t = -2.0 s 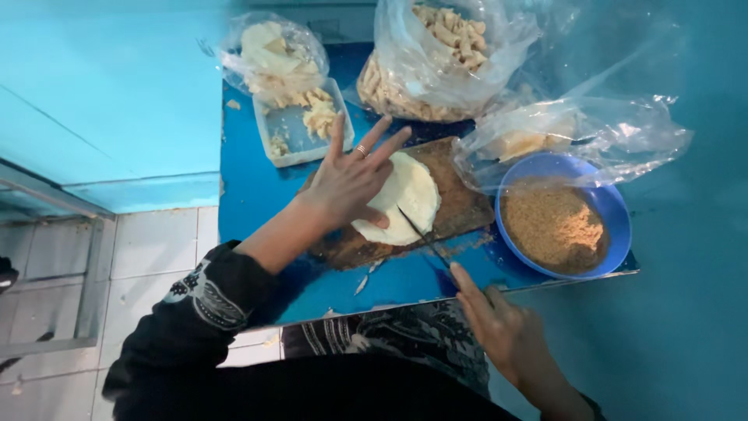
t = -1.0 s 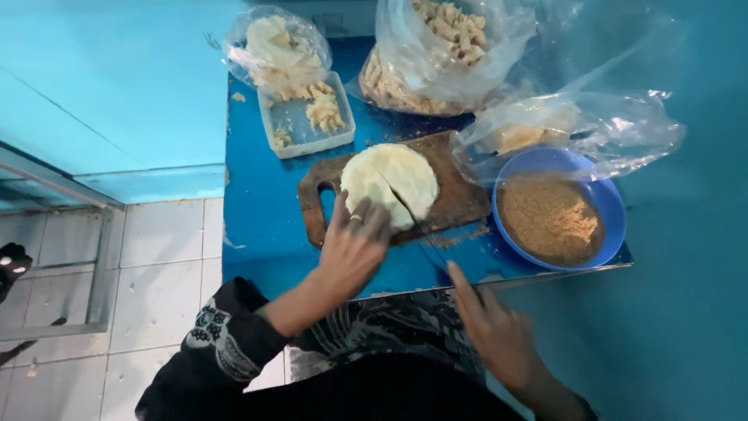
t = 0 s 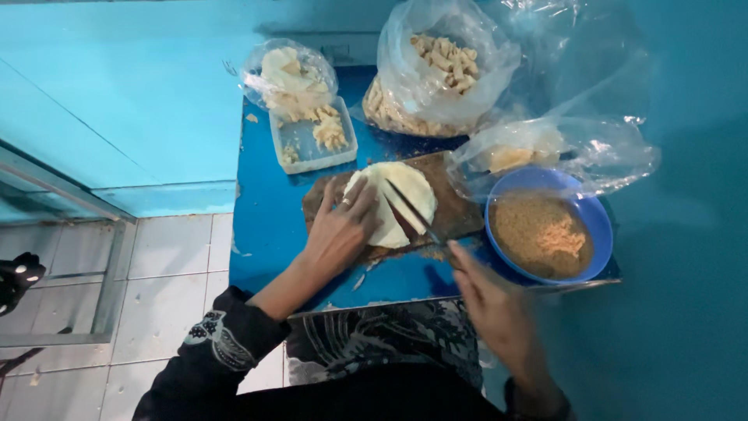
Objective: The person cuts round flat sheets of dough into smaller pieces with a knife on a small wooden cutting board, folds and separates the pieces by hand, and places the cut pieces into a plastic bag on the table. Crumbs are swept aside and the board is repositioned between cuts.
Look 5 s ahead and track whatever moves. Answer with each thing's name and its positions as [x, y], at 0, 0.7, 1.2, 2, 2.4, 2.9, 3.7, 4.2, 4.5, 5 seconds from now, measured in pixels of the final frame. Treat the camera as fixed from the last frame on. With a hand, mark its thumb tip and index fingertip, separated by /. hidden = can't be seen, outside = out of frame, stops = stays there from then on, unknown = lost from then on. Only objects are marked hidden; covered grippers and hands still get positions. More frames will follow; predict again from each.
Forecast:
kitchen knife with dark handle: [424, 221] [394, 208] [392, 211] [471, 226] [438, 204] [430, 197] hidden hidden hidden [429, 199]
cut stack of pale dough sheets: [393, 203] [389, 199] [385, 205] [388, 210] [388, 206] [384, 209] [381, 216] [375, 213] [368, 220] [364, 223]
half-round stack of dough sheets: hidden hidden hidden hidden hidden hidden hidden hidden [403, 201] [452, 262]
left hand: [375, 224]/[372, 205] [375, 225]/[368, 201] [373, 228]/[366, 211] [357, 202]/[354, 192] [363, 204]/[349, 185] [364, 199]/[352, 169] [357, 193]/[359, 183] [364, 199]/[349, 160] [362, 200]/[361, 163] [365, 201]/[367, 171]
right hand: [457, 277]/[456, 243] [417, 249]/[411, 216] [412, 259]/[404, 225] [478, 275]/[477, 234] [446, 232]/[452, 200] [436, 223]/[446, 199] [380, 191]/[363, 167] [373, 200]/[366, 168] [390, 197]/[390, 172] [452, 266]/[452, 218]

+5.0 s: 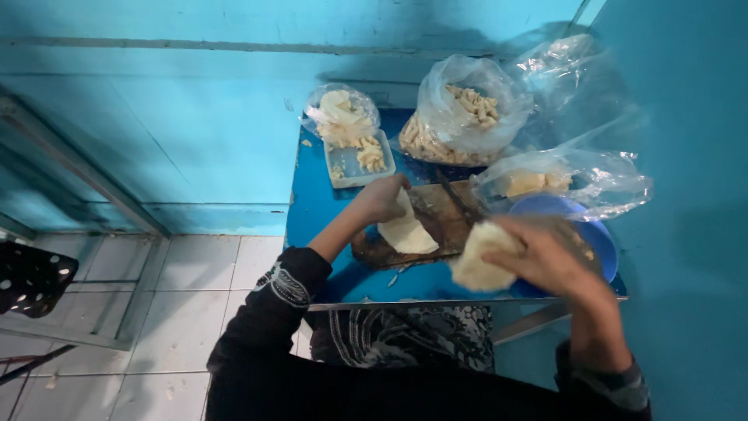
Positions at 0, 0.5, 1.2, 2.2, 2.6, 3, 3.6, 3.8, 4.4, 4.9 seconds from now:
cut stack of pale dough sheets: [406, 229] [446, 216] [425, 229] [412, 227] stops
half-round stack of dough sheets: [485, 257] [512, 323] hidden hidden hidden hidden hidden hidden hidden hidden
round stack of dough sheets: hidden hidden hidden outside [333, 410] [364, 357] [362, 286] [361, 291] [350, 289] [345, 289]
round stack of dough sheets: hidden hidden hidden hidden [342, 401] [370, 346] [370, 278] [368, 282] [387, 280] [413, 282]
left hand: [406, 213]/[409, 188] [432, 209]/[426, 196] [411, 225]/[413, 213] [266, 372]/[283, 298] [252, 418]/[268, 334] [305, 322]/[321, 273] [362, 321]/[346, 260] [363, 321]/[354, 264] [325, 302]/[346, 286] [311, 304]/[333, 308]
right hand: [486, 259]/[485, 222] [524, 314]/[524, 296] [438, 215]/[440, 204] [408, 292]/[350, 266] [349, 343]/[328, 300] [382, 331]/[377, 271] [388, 289]/[379, 271] [377, 300]/[379, 286] [411, 273]/[406, 265] [444, 269]/[433, 264]

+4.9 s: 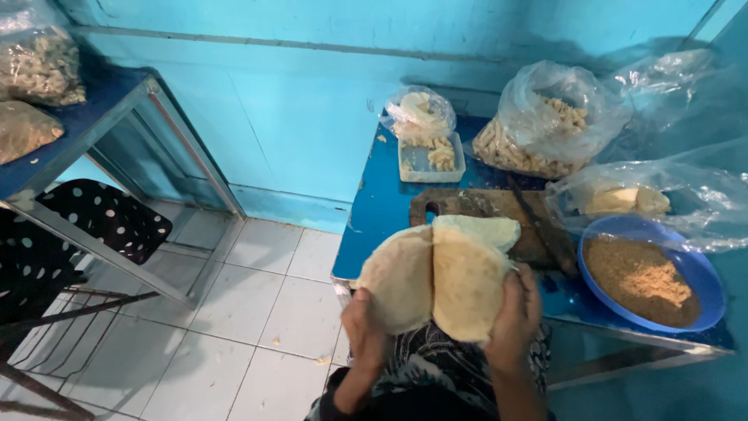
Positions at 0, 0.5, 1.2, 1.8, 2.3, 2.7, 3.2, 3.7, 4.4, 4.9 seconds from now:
kitchen knife with dark handle: [536, 222] [536, 222] [536, 222] [536, 222] [536, 214] [531, 208] [534, 213] [557, 221] [510, 238] [572, 255]
round stack of dough sheets: [397, 281] [373, 244] stops
round stack of dough sheets: [470, 284] [518, 290] [366, 295] [318, 225] [323, 229] [205, 238] [135, 244] hidden hidden hidden
left hand: [362, 288]/[381, 299] [350, 232]/[338, 230] [338, 278]/[341, 268] [293, 227]/[301, 212] [299, 228]/[309, 218] [177, 238]/[166, 221] [103, 222]/[83, 215] [116, 197]/[97, 193] [466, 222]/[454, 199] [463, 232]/[455, 214]
right hand: [507, 275]/[496, 268] [515, 304]/[563, 281] [459, 285]/[456, 273] [566, 255]/[573, 234] [549, 240]/[554, 213] [543, 241]/[550, 217] [545, 241]/[551, 218] [556, 245]/[559, 217] [525, 280]/[532, 254] [582, 291]/[595, 267]

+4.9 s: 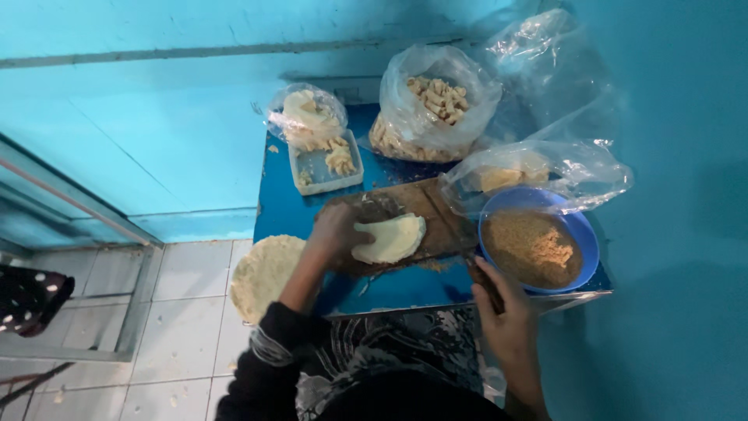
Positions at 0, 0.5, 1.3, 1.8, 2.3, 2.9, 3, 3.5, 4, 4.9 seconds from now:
kitchen knife with dark handle: [464, 249] [481, 243] [455, 240] [407, 245] [427, 245] [465, 228] [459, 227] [405, 249] stops
left hand: [370, 239]/[359, 221] [368, 237]/[363, 221] [378, 237]/[369, 219] [370, 262]/[368, 244] [380, 264]/[364, 236] [407, 238]/[404, 233] [413, 237]/[409, 233] [376, 258]/[372, 244] [380, 230]/[396, 215] [371, 247]/[392, 230]
right hand: [475, 285]/[482, 261] [505, 293]/[511, 268] [475, 286]/[481, 259] [433, 294]/[434, 263] [446, 284]/[451, 255] [478, 273]/[485, 246] [477, 271]/[482, 245] [431, 293]/[427, 261] [429, 297]/[428, 261] [429, 302]/[426, 268]

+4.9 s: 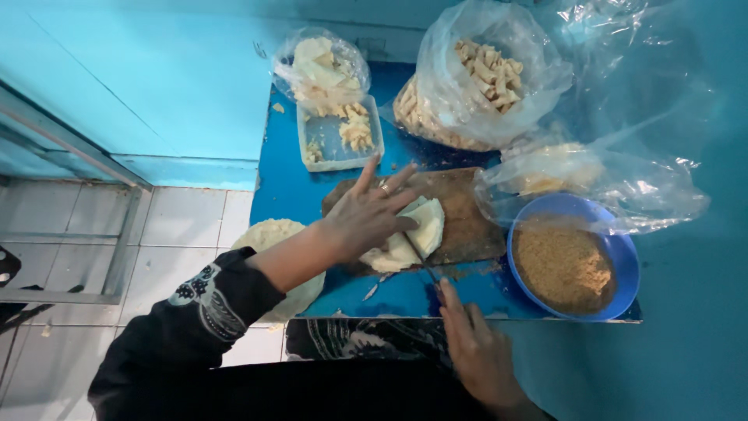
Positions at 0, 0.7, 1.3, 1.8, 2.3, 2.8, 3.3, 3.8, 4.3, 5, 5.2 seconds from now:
kitchen knife with dark handle: [424, 262] [423, 263] [422, 258] [419, 255] [422, 257] [417, 253] [414, 248] [411, 242] [419, 257] [430, 277] [418, 257]
cut stack of pale dough sheets: [404, 237] [401, 239] [403, 235] [400, 230] [399, 231] [396, 233] [395, 232] [393, 231] [390, 238] stops
left hand: [383, 245]/[409, 229] [382, 247]/[408, 227] [384, 239]/[409, 220] [381, 243]/[408, 219] [383, 242]/[408, 220] [382, 244]/[406, 220] [380, 242]/[403, 219] [390, 221]/[404, 215] [380, 236]/[404, 216] [379, 243]/[372, 203] [388, 237]/[370, 198]
right hand: [442, 317]/[445, 281] [442, 322]/[443, 284] [439, 309]/[436, 273] [436, 302]/[432, 268] [440, 307]/[433, 272] [433, 300]/[428, 267] [423, 288]/[423, 255] [423, 283]/[421, 251] [431, 301]/[431, 266] [449, 333]/[449, 298] [429, 300]/[429, 271]

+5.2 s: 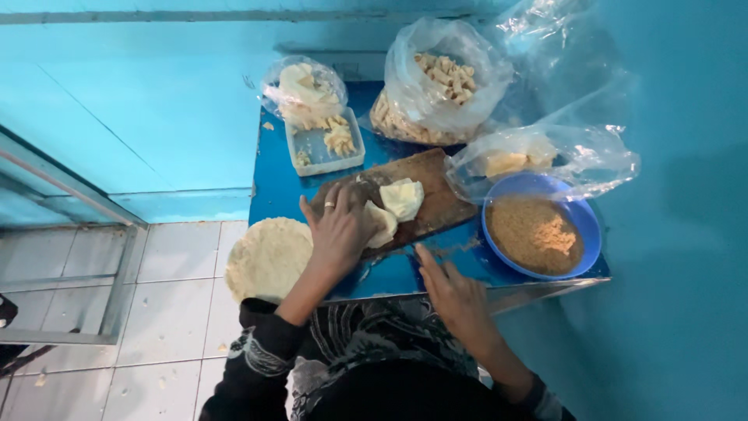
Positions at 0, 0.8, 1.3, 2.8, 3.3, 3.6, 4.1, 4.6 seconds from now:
kitchen knife with dark handle: [407, 237] [416, 247] [440, 262] [432, 187] stops
cut stack of pale dough sheets: [376, 225] [376, 229] [422, 274] [346, 253] [423, 215] [531, 184] [512, 149] [491, 165]
quarter stack of dough sheets: [402, 199] [402, 199] [402, 199] [400, 197] [472, 217] [578, 178] [533, 151] [529, 161]
left hand: [378, 225]/[358, 191] [377, 229]/[365, 200] [420, 276]/[416, 250] [338, 249]/[336, 224] [401, 210]/[401, 182] [529, 171]/[527, 154] [504, 169]/[509, 161] [308, 258]/[297, 240]
right hand: [421, 273]/[417, 245] [433, 286]/[430, 255] [432, 281]/[432, 263] [393, 228]/[387, 215] [485, 211]/[482, 202] [583, 172]/[585, 163] [522, 153]/[526, 126] [379, 274]/[373, 254]

